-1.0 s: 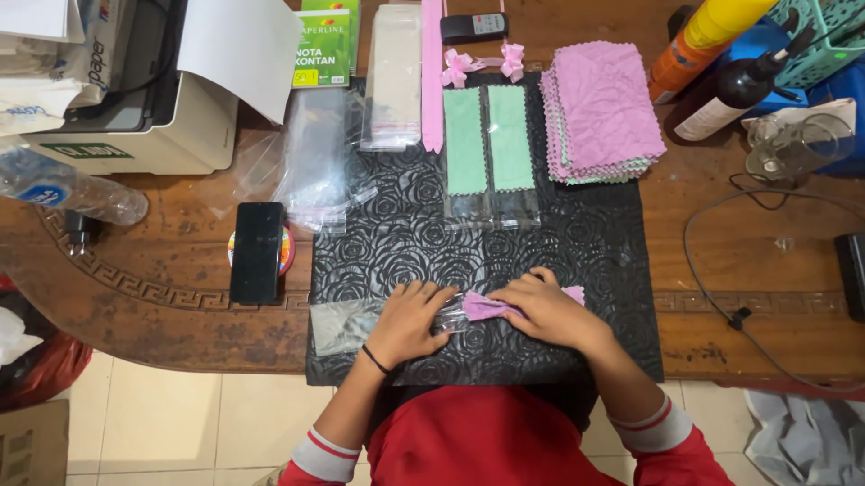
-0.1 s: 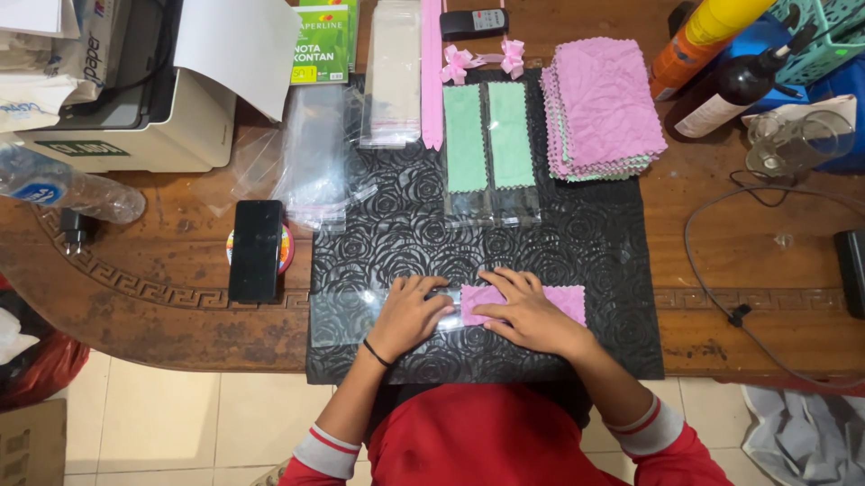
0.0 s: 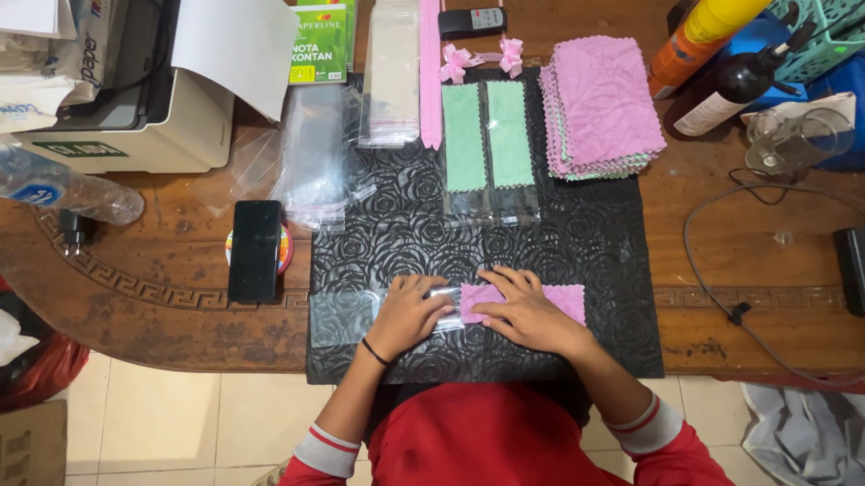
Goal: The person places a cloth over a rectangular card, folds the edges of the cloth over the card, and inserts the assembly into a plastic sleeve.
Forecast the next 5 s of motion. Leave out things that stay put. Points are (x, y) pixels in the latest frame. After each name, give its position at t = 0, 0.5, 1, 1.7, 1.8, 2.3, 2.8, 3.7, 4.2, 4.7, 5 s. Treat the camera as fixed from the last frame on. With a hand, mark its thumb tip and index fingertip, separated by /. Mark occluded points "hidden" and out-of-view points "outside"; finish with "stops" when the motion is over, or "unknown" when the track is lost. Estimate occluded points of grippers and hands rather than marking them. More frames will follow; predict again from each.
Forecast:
folded pink cloth with card: (522, 304) (524, 306) (519, 306) (518, 305) (518, 304) (514, 305) (500, 304) (503, 314) (518, 328) (510, 359) (513, 358)
clear plastic sleeve: (384, 315) (386, 315) (387, 317) (387, 315) (387, 314) (385, 314) (389, 313) (393, 316) (405, 335) (408, 351) (410, 358)
left hand: (450, 309)/(449, 305) (452, 311)/(454, 310) (456, 309)/(458, 306) (458, 308)/(459, 299) (459, 308)/(459, 297) (459, 310)/(458, 293) (466, 321)/(461, 291) (455, 316)/(455, 308) (462, 340)/(468, 323) (458, 363)/(465, 351) (456, 366)/(464, 356)
right hand: (485, 324)/(473, 312) (480, 319)/(472, 310) (486, 311)/(477, 300) (478, 300)/(483, 284) (475, 299)/(483, 287) (473, 299)/(479, 270) (472, 293)/(472, 287) (540, 315)/(539, 302) (553, 332)/(547, 323) (539, 363)/(539, 338) (537, 361)/(552, 317)

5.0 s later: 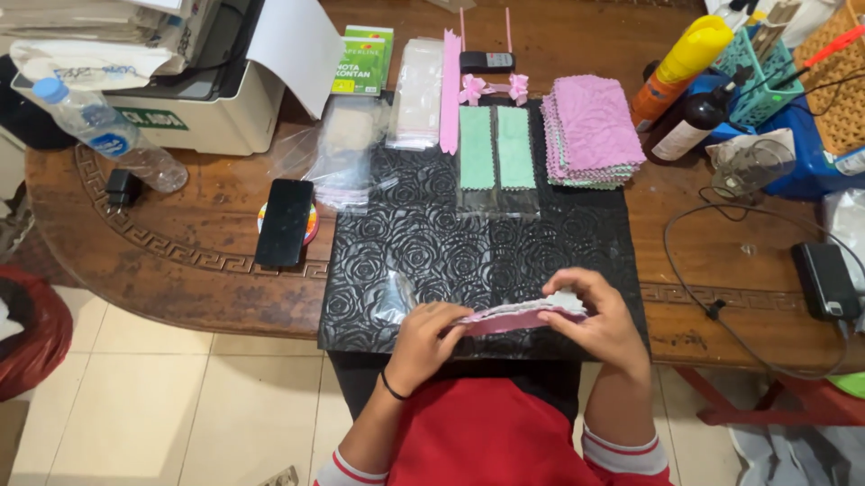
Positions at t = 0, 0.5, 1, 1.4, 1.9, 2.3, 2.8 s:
folded pink cloth with card: (519, 315) (512, 311) (507, 249) (512, 249) (512, 260) (513, 251) (520, 242)
clear plastic sleeve: (424, 315) (436, 322) (459, 291) (466, 281) (479, 286) (496, 267) (508, 247)
left hand: (466, 326)/(475, 314) (474, 326)/(477, 308) (489, 262)/(486, 242) (502, 257)/(500, 235) (505, 270)/(503, 250) (511, 264)/(509, 244) (511, 252)/(510, 237)
right hand: (541, 318)/(555, 274) (539, 304)/(544, 277) (544, 230)/(548, 218) (537, 217)/(541, 201) (539, 239)/(542, 219) (532, 246)/(535, 231) (531, 251)/(529, 231)

